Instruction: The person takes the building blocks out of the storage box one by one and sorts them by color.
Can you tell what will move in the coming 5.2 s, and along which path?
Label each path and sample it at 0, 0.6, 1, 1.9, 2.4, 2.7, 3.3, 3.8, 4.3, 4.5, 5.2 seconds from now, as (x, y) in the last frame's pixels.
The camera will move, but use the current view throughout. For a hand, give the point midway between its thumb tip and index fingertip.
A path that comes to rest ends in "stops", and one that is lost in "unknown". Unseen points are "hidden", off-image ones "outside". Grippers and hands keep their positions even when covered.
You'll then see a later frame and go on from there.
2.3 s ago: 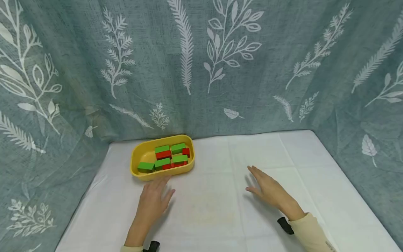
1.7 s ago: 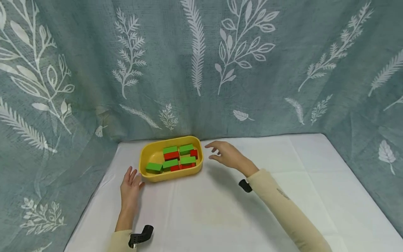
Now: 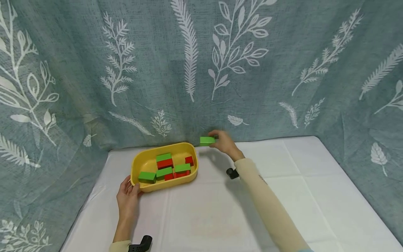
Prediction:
green rectangular block: (207, 141) (216, 153) stops
green rectangular block: (183, 168) (183, 168) (183, 168) (180, 163) (206, 147) (228, 145) (235, 152) stops
right hand: (200, 141) (211, 150) (191, 148) (175, 160) (200, 145) (221, 144) (229, 150) (201, 146) (162, 167) (162, 168) (158, 168)

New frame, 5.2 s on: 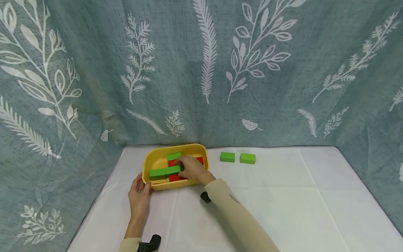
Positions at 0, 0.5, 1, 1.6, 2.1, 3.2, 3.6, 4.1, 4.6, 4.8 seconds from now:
green rectangular block: (173, 170) (192, 157) (260, 148) (270, 159) stops
green rectangular block: (157, 174) (157, 174) (157, 174) (157, 174) (157, 174) (163, 167) (194, 149) (262, 145) (293, 158) (293, 162)
right hand: (169, 167) (191, 153) (256, 147) (267, 155) (206, 154) (158, 162) (188, 145) (259, 143) (290, 156) (289, 159)

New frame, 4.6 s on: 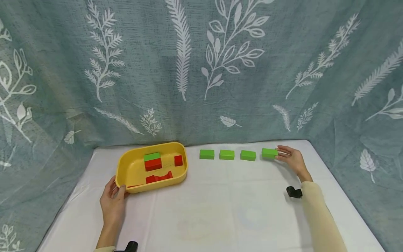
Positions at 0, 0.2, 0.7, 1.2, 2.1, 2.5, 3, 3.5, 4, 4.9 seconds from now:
green rectangular block: (152, 156) (152, 156) (152, 156) (152, 156) (149, 158) (150, 155) (183, 144) (245, 142) (291, 155) (289, 159)
right hand: (266, 151) (266, 154) (261, 144) (181, 144) (147, 159) (149, 152) (182, 142) (242, 141) (286, 152) (254, 132)

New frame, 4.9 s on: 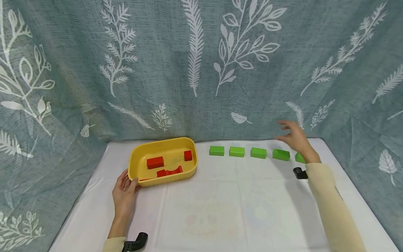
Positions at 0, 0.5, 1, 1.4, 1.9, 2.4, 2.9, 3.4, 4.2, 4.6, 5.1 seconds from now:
red arch block: (174, 171) (174, 171) (173, 171) (179, 162) (208, 155) (218, 170) stops
red cube block: (161, 173) (161, 173) (161, 173) (161, 173) (161, 173) (161, 173) (161, 173) (161, 173) (171, 161) (223, 152) (238, 169)
right hand: (265, 130) (180, 153) (170, 167) (172, 158) (204, 151) (213, 167) (192, 158) (158, 169) (164, 158) (214, 150) (228, 167)

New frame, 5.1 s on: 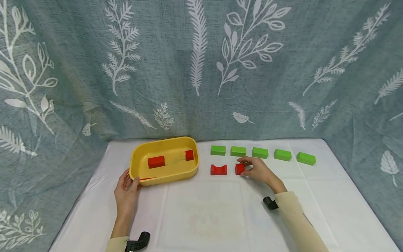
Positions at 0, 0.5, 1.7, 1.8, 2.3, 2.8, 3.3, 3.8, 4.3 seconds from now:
red cube block: (190, 155) (190, 155) (197, 149) (206, 149) (254, 162) (256, 169) stops
red rectangular block: (156, 162) (156, 162) (156, 162) (156, 162) (156, 162) (156, 162) (156, 162) (156, 163) (186, 153)
right hand: (230, 167) (220, 153) (189, 146) (200, 146) (243, 158) (246, 166) (195, 149) (153, 160) (180, 146)

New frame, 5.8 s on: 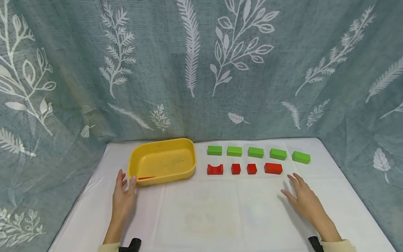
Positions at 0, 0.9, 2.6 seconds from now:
right hand: (275, 181) (190, 164) unknown

